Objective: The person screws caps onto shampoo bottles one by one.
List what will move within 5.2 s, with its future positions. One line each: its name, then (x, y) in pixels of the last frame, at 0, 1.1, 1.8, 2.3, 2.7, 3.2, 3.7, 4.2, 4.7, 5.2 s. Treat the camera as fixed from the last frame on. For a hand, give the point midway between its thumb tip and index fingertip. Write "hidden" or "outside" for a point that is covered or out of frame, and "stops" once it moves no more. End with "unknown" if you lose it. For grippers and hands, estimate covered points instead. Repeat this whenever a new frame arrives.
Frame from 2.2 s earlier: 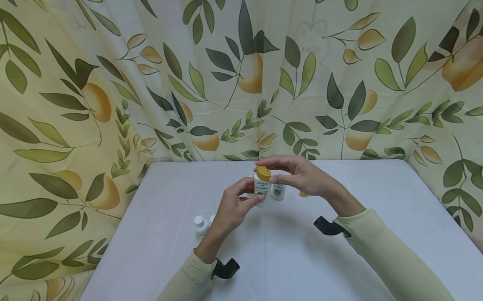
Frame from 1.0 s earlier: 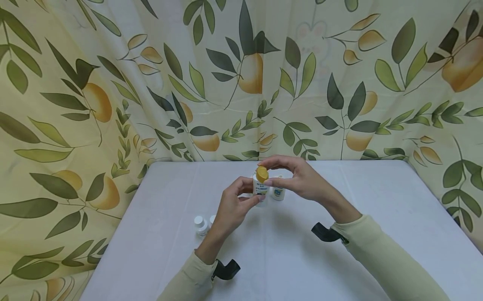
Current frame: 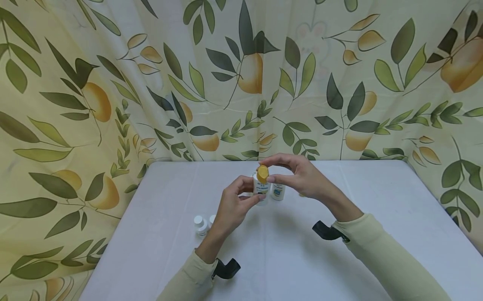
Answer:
small white shampoo bottle: (262, 188) (261, 188) (260, 187) (259, 186) (258, 185) (259, 185) (259, 185) (257, 185) (254, 188) (247, 195)
yellow oval cap: (263, 173) (263, 173) (261, 171) (260, 170) (259, 169) (261, 169) (261, 169) (259, 171) (256, 175) (247, 184)
left hand: (270, 189) (270, 188) (269, 188) (268, 186) (267, 185) (269, 185) (268, 185) (267, 187) (263, 189) (256, 189)
right hand: (273, 172) (274, 173) (271, 173) (270, 172) (270, 171) (270, 171) (268, 171) (267, 172) (262, 177) (253, 186)

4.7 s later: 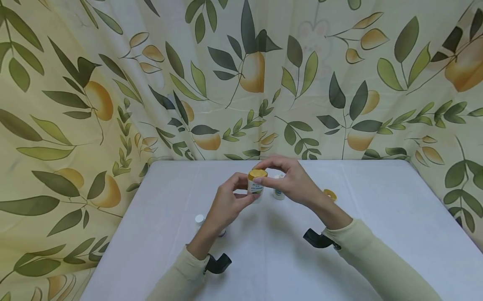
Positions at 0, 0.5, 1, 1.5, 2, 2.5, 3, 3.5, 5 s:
small white shampoo bottle: (256, 187) (249, 195) (243, 203) (236, 209) (233, 218) (233, 223) stops
yellow oval cap: (257, 174) (249, 183) (241, 191) (235, 198) (232, 205) (231, 211) (230, 211) (230, 214) hidden
left hand: (265, 188) (258, 189) (251, 196) (244, 202) (241, 211) (241, 216) (240, 218) (241, 218) (269, 186)
right hand: (263, 177) (254, 185) (246, 192) (242, 198) (239, 206) (240, 210) (239, 212) (240, 213) (291, 184)

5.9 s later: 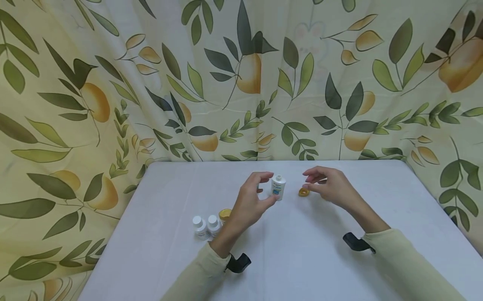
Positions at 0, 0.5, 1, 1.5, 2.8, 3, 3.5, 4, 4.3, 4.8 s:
white shampoo bottle: (278, 188) (278, 188) (278, 188) (277, 187) (277, 190) (277, 190) (279, 186) (280, 183) (279, 182) (274, 178)
yellow oval cap: (326, 195) (326, 195) (326, 195) hidden (327, 193) (327, 193) (324, 188) (320, 182) (317, 180) (313, 176)
right hand: (312, 181) (319, 183) (324, 186) (328, 188) (332, 195) (332, 195) (330, 189) (326, 183) (324, 180) (320, 176)

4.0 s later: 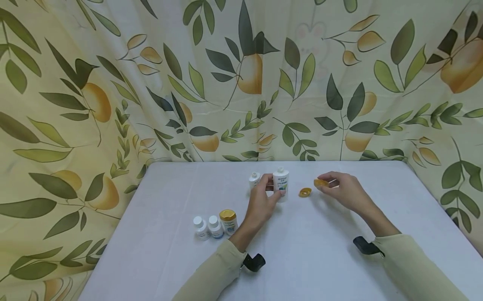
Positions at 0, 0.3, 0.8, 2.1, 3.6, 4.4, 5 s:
yellow oval cap: (228, 215) (228, 215) (228, 215) hidden (269, 162) (266, 166) (265, 165)
white shampoo bottle: (281, 184) (280, 182) (276, 179) (256, 178) (265, 183) stops
yellow oval cap: (321, 183) (319, 180) (315, 176) (296, 167) hidden hidden hidden
left hand: (289, 185) (288, 182) (284, 178) (266, 177) (273, 184) stops
right hand: (327, 184) (325, 181) (321, 176) (302, 166) (276, 163) stops

